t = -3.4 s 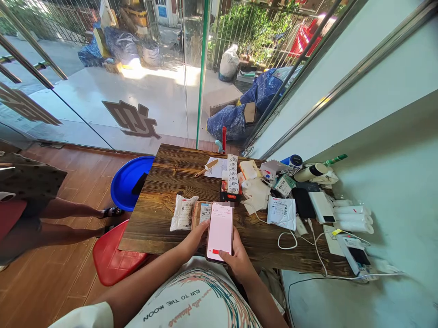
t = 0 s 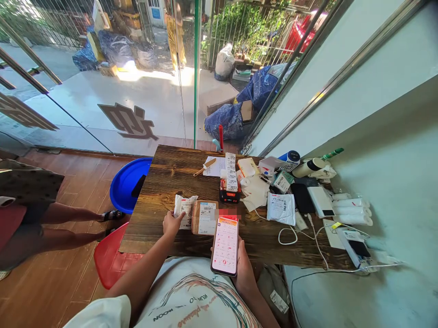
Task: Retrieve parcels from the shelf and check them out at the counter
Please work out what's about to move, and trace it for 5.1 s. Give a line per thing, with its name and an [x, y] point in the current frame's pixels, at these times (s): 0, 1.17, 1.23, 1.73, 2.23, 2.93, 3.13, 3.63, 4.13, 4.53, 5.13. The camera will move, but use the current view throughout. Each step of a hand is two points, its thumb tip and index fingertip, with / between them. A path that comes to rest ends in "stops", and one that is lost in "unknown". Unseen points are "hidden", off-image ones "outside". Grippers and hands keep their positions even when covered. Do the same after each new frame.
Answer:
smartphone: [226, 244] [234, 242] [234, 244] [235, 224] [213, 221] [178, 217] [183, 221] [191, 216] [191, 215] [189, 216] [191, 219]
crinkled white plastic parcel: [184, 211] [185, 210] [184, 211] [187, 210] [172, 205] [150, 224] stops
left hand: [182, 211]/[175, 212] [186, 213]/[173, 209] [188, 214]/[176, 211] [181, 204]/[183, 208] [156, 190]/[156, 186] [150, 195]/[163, 198] [170, 195]/[176, 207] [181, 214]/[191, 201] [182, 243]/[182, 202] [181, 241]/[177, 204] [181, 249]/[179, 204]
right hand: [240, 239]/[227, 233] [255, 240]/[231, 230] [254, 238]/[228, 230] [226, 220]/[223, 219] unknown

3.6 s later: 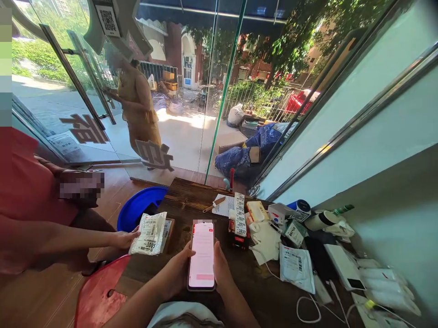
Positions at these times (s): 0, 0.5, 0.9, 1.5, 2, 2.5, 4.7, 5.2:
smartphone: [203, 255] [203, 254] [202, 255] [203, 259] [203, 264] [204, 268] hidden [220, 262]
flat white mailer pouch: [296, 268] [296, 268] [296, 268] [296, 268] [296, 268] [296, 268] [309, 263] [298, 262]
left hand: [195, 251]/[204, 239] [194, 284]/[194, 238] [193, 282]/[189, 240] [192, 292]/[191, 240] [190, 296]/[193, 244] [192, 301]/[193, 246] unknown
right hand: [216, 240]/[203, 239] [207, 256]/[204, 239] [201, 271]/[203, 241] [206, 265]/[206, 243] [211, 267]/[204, 247] [211, 282]/[204, 249] [315, 270]/[314, 265] [311, 259]/[306, 257]

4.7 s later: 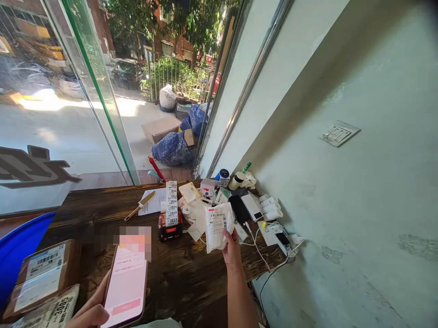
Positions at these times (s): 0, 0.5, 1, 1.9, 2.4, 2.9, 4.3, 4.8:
smartphone: hidden [118, 288] [110, 294] [94, 300] [88, 308] [89, 318] [72, 326] [73, 326]
flat white mailer pouch: [219, 226] [220, 225] [227, 217] [226, 223] stops
right hand: [224, 229]/[227, 223] [229, 217]/[227, 217] [213, 208]/[211, 208] [100, 291]/[95, 285] [88, 312]/[91, 291] [85, 274]/[100, 263] [59, 316]/[79, 293] unknown

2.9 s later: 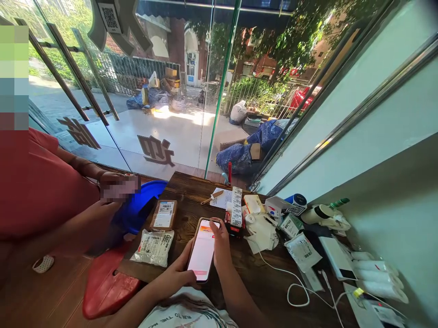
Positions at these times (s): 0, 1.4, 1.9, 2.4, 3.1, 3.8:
smartphone: [203, 250] [199, 248] [196, 248] [196, 247] [201, 253] [215, 268]
left hand: [193, 280]/[192, 233] [185, 283]/[190, 232] [185, 272]/[185, 231] [193, 255]/[187, 229] [191, 267]/[200, 234] [162, 243]/[160, 235]
right hand: [209, 222]/[211, 221] [199, 236]/[200, 232] unknown

